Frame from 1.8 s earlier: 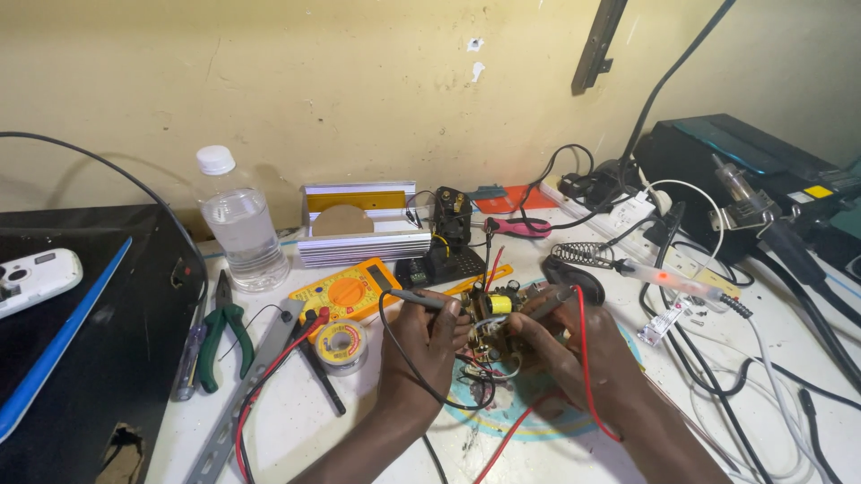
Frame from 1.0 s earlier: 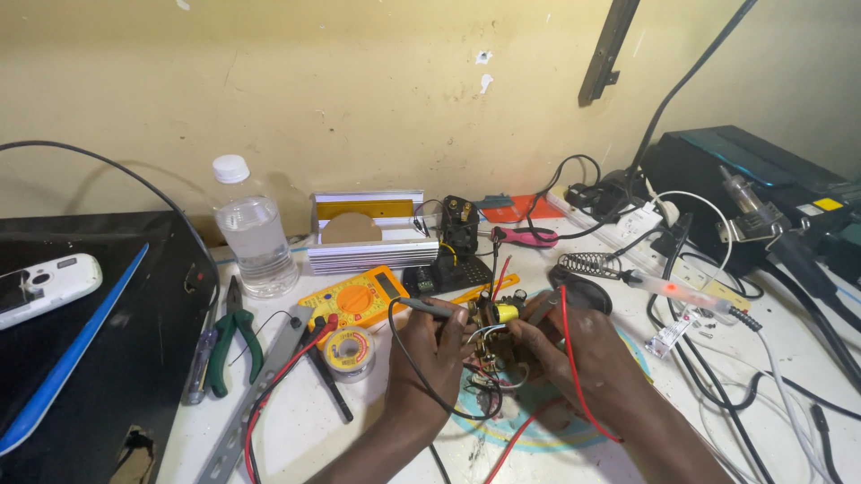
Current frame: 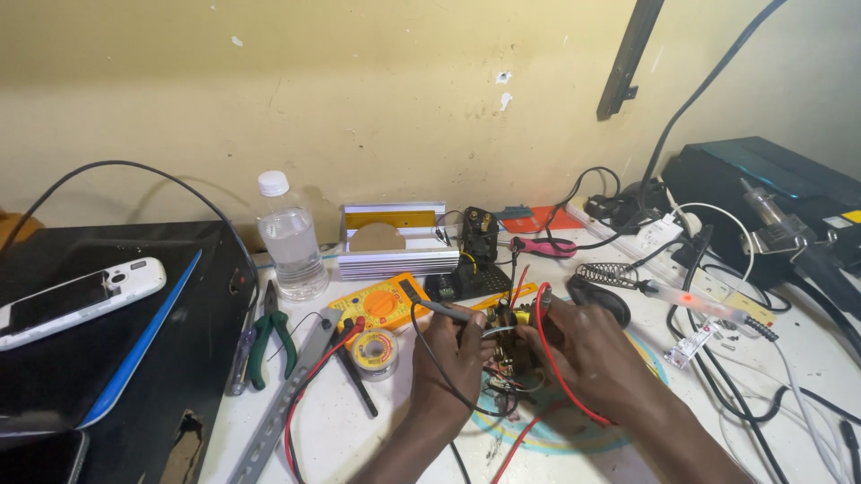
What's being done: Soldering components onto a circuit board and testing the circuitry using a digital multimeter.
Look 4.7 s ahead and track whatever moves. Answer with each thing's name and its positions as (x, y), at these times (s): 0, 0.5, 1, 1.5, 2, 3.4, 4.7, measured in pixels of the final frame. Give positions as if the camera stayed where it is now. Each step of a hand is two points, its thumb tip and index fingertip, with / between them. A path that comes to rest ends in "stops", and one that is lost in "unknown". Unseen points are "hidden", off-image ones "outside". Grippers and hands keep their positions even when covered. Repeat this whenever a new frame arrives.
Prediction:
right hand: (518, 331)/(558, 347) (520, 328)/(555, 348) (520, 329)/(542, 343) (522, 325)/(542, 343) (519, 331)/(552, 345) (518, 332)/(556, 344) (522, 326)/(541, 341)

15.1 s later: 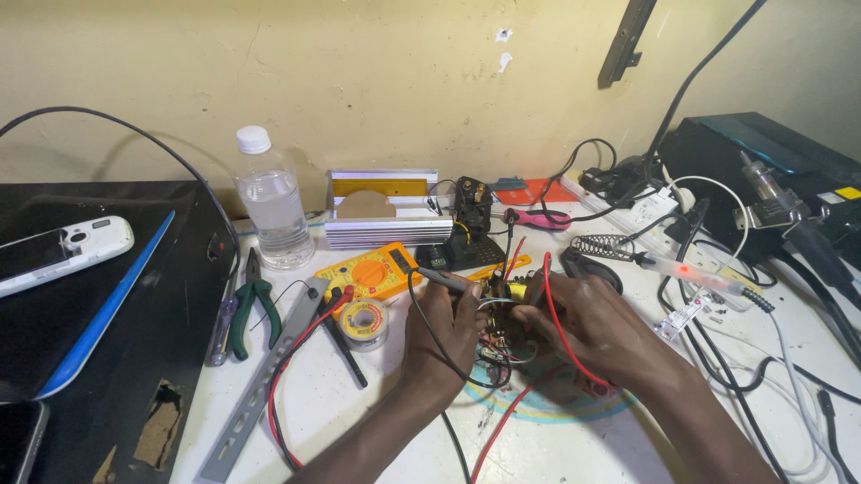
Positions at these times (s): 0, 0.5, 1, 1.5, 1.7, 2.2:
multimeter probe with black lead: (441, 280) (442, 280) (442, 280) (441, 280) (440, 280) (460, 293)
multimeter probe with red lead: (535, 280) (538, 284) (545, 283) (571, 279) (565, 292) (575, 313)
left hand: (476, 284)/(477, 293) (476, 283)/(478, 290) (475, 284)/(476, 292) (476, 284)/(476, 293) (477, 285)/(476, 293) (491, 299)/(492, 309)
right hand: (516, 310)/(539, 326) (515, 312)/(538, 326) (520, 313)/(531, 321) (537, 297)/(545, 306) (529, 307)/(530, 312) (535, 321)/(547, 322)

